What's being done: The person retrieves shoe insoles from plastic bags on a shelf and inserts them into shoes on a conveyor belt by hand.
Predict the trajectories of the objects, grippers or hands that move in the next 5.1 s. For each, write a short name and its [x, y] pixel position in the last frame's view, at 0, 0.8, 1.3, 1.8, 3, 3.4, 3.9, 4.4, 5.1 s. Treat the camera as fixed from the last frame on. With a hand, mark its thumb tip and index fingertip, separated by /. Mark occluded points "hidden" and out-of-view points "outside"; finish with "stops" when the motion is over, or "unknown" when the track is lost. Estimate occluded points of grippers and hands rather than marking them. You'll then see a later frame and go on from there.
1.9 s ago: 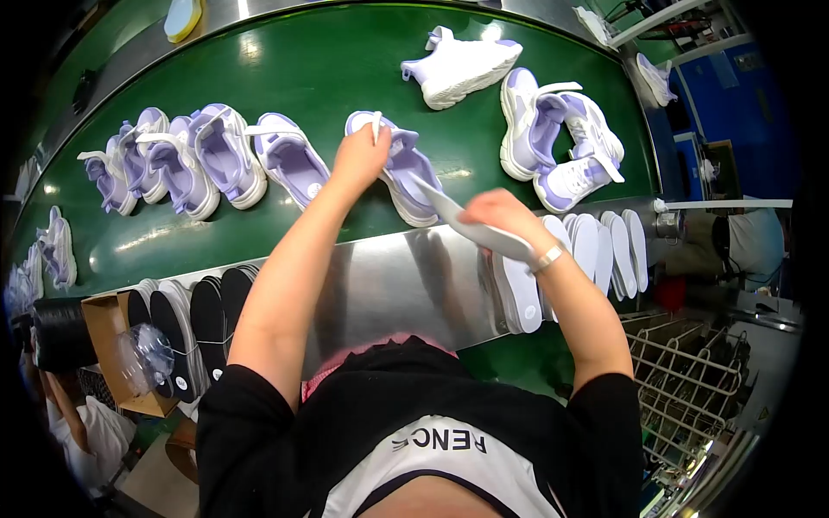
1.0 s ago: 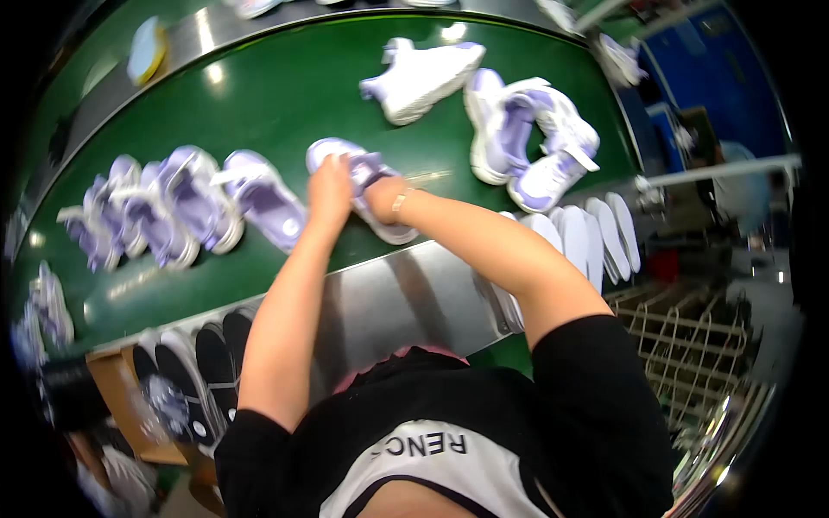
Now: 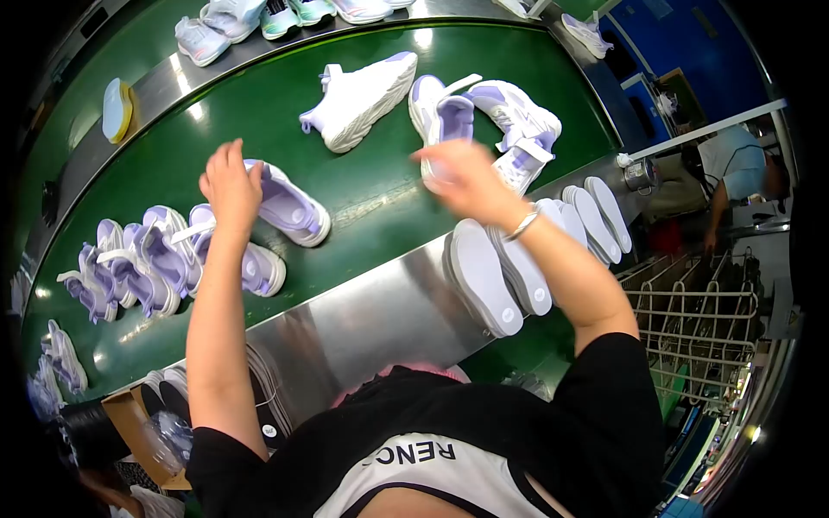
white and purple sneaker: [285, 203] [267, 203] stops
white and purple sneaker: [358, 101] [352, 131] [325, 139] [325, 139] [385, 147] [388, 143] [401, 129] [325, 152] [325, 152]
white and purple sneaker: [440, 119] [440, 119] [444, 129] [469, 124] stops
white and purple sneaker: [521, 166] [546, 106] [503, 117] [503, 117] [509, 116] stops
left hand: [252, 162]/[238, 141] [414, 140]/[384, 118] [435, 137]/[412, 129] [475, 126]/[453, 115] [438, 138]/[432, 117] [430, 141]/[423, 120] [433, 140]/[422, 119] [614, 267]/[619, 242] [547, 375]/[548, 365]
right hand: [433, 183]/[422, 159] [552, 116]/[560, 113] [570, 110]/[569, 106] [615, 229]/[620, 209] [516, 83]/[513, 84] [518, 85]/[512, 87] [606, 326]/[608, 320] [470, 456]/[469, 458] [518, 445]/[516, 450]

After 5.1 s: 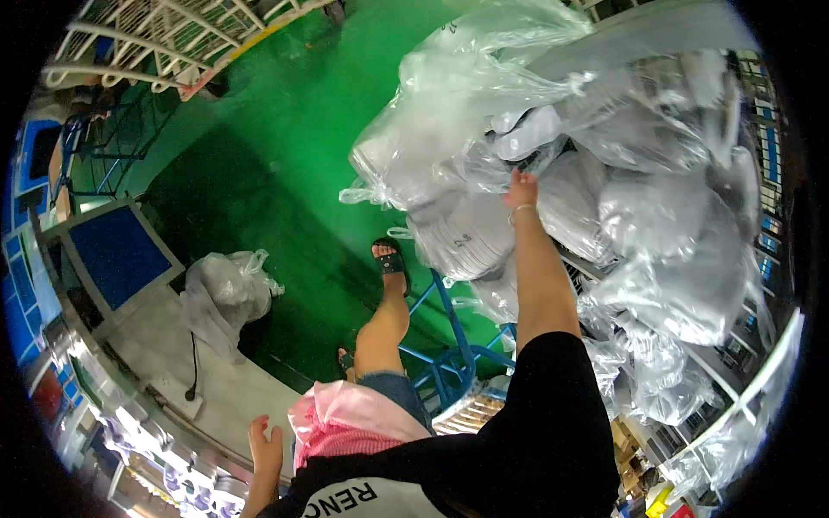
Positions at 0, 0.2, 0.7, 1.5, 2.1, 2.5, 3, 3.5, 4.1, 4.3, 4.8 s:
white insole: hidden hidden hidden hidden hidden hidden [187, 501] outside outside outside outside
white insole: hidden hidden hidden hidden hidden [389, 249] [184, 478] [226, 500] hidden hidden hidden
left hand: [277, 432]/[266, 420] [277, 418]/[269, 407] [281, 385]/[276, 376] [272, 364]/[267, 354] [276, 367]/[271, 358] [294, 357]/[287, 341] outside/[206, 501] outside outside outside outside
right hand: [502, 175]/[517, 169] [510, 142]/[531, 148] [533, 133]/[542, 137] [528, 148]/[539, 150] [501, 108]/[516, 97] [431, 277]/[438, 263] outside/[211, 489] [250, 517]/[233, 514] outside outside outside

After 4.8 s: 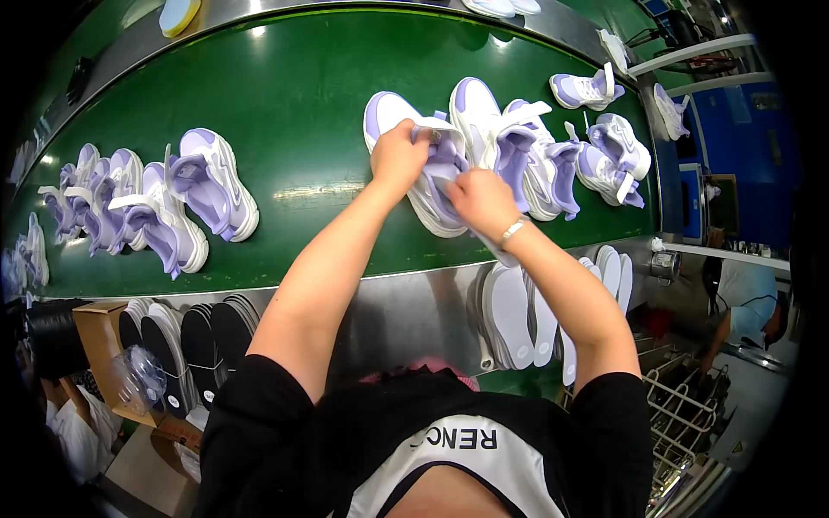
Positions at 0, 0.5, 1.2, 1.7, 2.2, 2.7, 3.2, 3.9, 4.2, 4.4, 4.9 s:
white and purple sneaker: [417, 163] [421, 172] [417, 174] [417, 174] [365, 185] [321, 183] stops
white and purple sneaker: [490, 136] [490, 136] [490, 136] [490, 136] [490, 136] [485, 155] [474, 183] [460, 179] stops
white insole: hidden hidden hidden hidden [612, 320] [591, 301] [592, 273] hidden hidden hidden hidden
left hand: [428, 130]/[421, 132] [430, 147]/[424, 149] [420, 178]/[422, 151] [423, 175]/[423, 150] [355, 163]/[343, 144] [512, 146]/[508, 105] [497, 162]/[483, 153] [483, 171]/[473, 164] [482, 168]/[471, 159] [482, 169]/[470, 159] [475, 165]/[462, 158]
right hand: [456, 194]/[459, 195] [478, 229]/[483, 213] [434, 209]/[429, 197] [462, 243]/[458, 228] [502, 303]/[505, 275] [578, 344]/[593, 333] [565, 261]/[562, 273] [494, 212]/[496, 208] [496, 218]/[476, 206] [487, 209]/[478, 204] [495, 245]/[493, 238]

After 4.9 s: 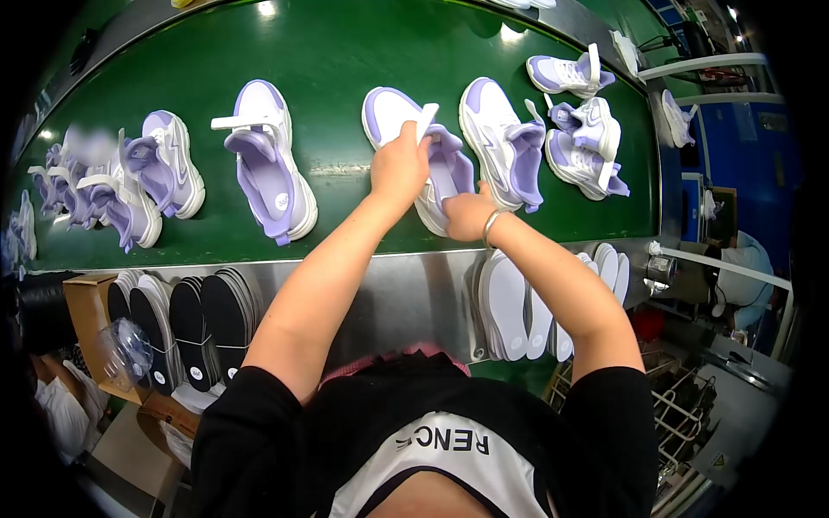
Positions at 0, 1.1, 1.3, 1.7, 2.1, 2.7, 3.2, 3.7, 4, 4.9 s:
white and purple sneaker: [418, 159] [414, 162] [413, 162] [410, 162] [411, 157] [393, 149] stops
white and purple sneaker: [501, 144] [501, 144] [501, 144] [501, 144] [501, 144] [498, 140] [477, 144] [478, 150] [472, 145] [521, 141]
white and purple sneaker: [588, 126] [588, 126] [588, 126] [588, 126] [588, 126] [591, 118] [606, 121] [512, 162] stops
white and purple sneaker: [584, 167] [584, 167] [584, 167] [584, 167] [584, 167] [584, 167] [584, 167] [592, 175] [575, 170] [608, 185]
left hand: [428, 139]/[415, 133] [420, 149]/[407, 137] [419, 149]/[405, 136] [411, 145]/[400, 133] [422, 135]/[413, 121] [512, 208]/[515, 192] [494, 207]/[497, 194] [519, 223]/[524, 185] [524, 214]/[527, 192] [559, 205]/[561, 193]
right hand: [453, 228]/[454, 220] [437, 196]/[437, 198] [434, 196]/[438, 196] [437, 211]/[438, 212] [451, 227]/[442, 202] [592, 140]/[584, 127] [613, 175]/[630, 161] [622, 195]/[626, 181] [607, 174]/[604, 164] [598, 187]/[601, 184]

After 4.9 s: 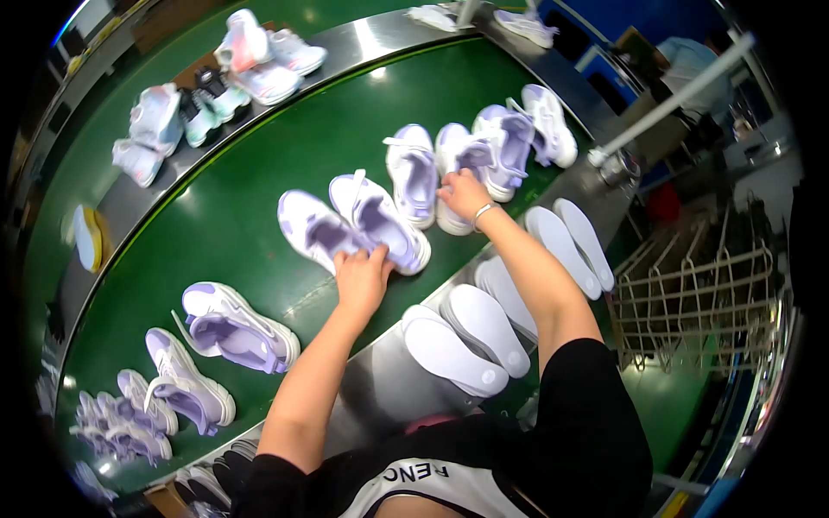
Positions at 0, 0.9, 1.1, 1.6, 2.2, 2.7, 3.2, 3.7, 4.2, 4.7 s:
white and purple sneaker: [324, 233] hidden hidden hidden hidden hidden [285, 263] stops
white and purple sneaker: [459, 175] hidden hidden hidden hidden hidden hidden [404, 219] stops
white insole: hidden hidden hidden hidden hidden hidden [675, 441] [527, 425] [437, 377] [460, 361]
white insole: hidden hidden hidden hidden hidden hidden hidden [606, 417] [498, 371] [480, 352]
left hand: [391, 264]/[384, 253] [591, 353]/[597, 338] [634, 389]/[643, 381] [656, 484]/[660, 482] [646, 489]/[647, 487] [657, 493]/[660, 491] [645, 479]/[654, 466] [481, 482]/[487, 450] [444, 436]/[422, 397] [266, 286]/[228, 267]
right hand: [440, 195]/[446, 185] [594, 468]/[594, 467] [626, 496]/[626, 500] [632, 499]/[636, 499] [627, 509]/[630, 509] outside [659, 475]/[659, 459] [601, 415]/[612, 401] [528, 379]/[520, 369] [448, 374]/[474, 349]

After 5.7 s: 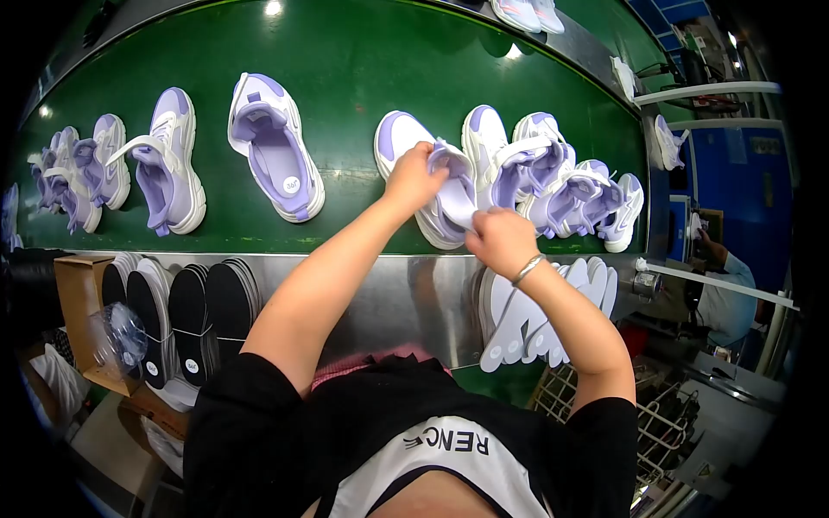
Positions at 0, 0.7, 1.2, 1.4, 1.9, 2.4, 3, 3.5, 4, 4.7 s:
white and purple sneaker: [425, 177] [418, 177] [418, 176] [401, 173] [346, 154] stops
white and purple sneaker: [492, 155] [492, 155] [492, 155] [492, 155] [492, 155] [459, 191] [451, 192] stops
white insole: [580, 318] [580, 318] [580, 318] [580, 318] [578, 317] [564, 290] [500, 218] [487, 204] [516, 237] [583, 298]
left hand: [442, 171]/[433, 151] [428, 187]/[430, 163] [424, 182]/[431, 159] [400, 173]/[405, 143] [506, 175]/[513, 129] [487, 172]/[474, 165] [471, 163]/[457, 162] [473, 167]/[461, 166] [459, 160]/[452, 159] [472, 171]/[464, 163]
right hand: [473, 240]/[482, 233] [429, 203]/[426, 196] [440, 244]/[437, 227] [429, 251]/[433, 219] [558, 312]/[572, 326] [545, 269]/[534, 279] [503, 253]/[508, 243] [473, 218]/[473, 219] [519, 256]/[519, 259] [560, 345]/[569, 341]

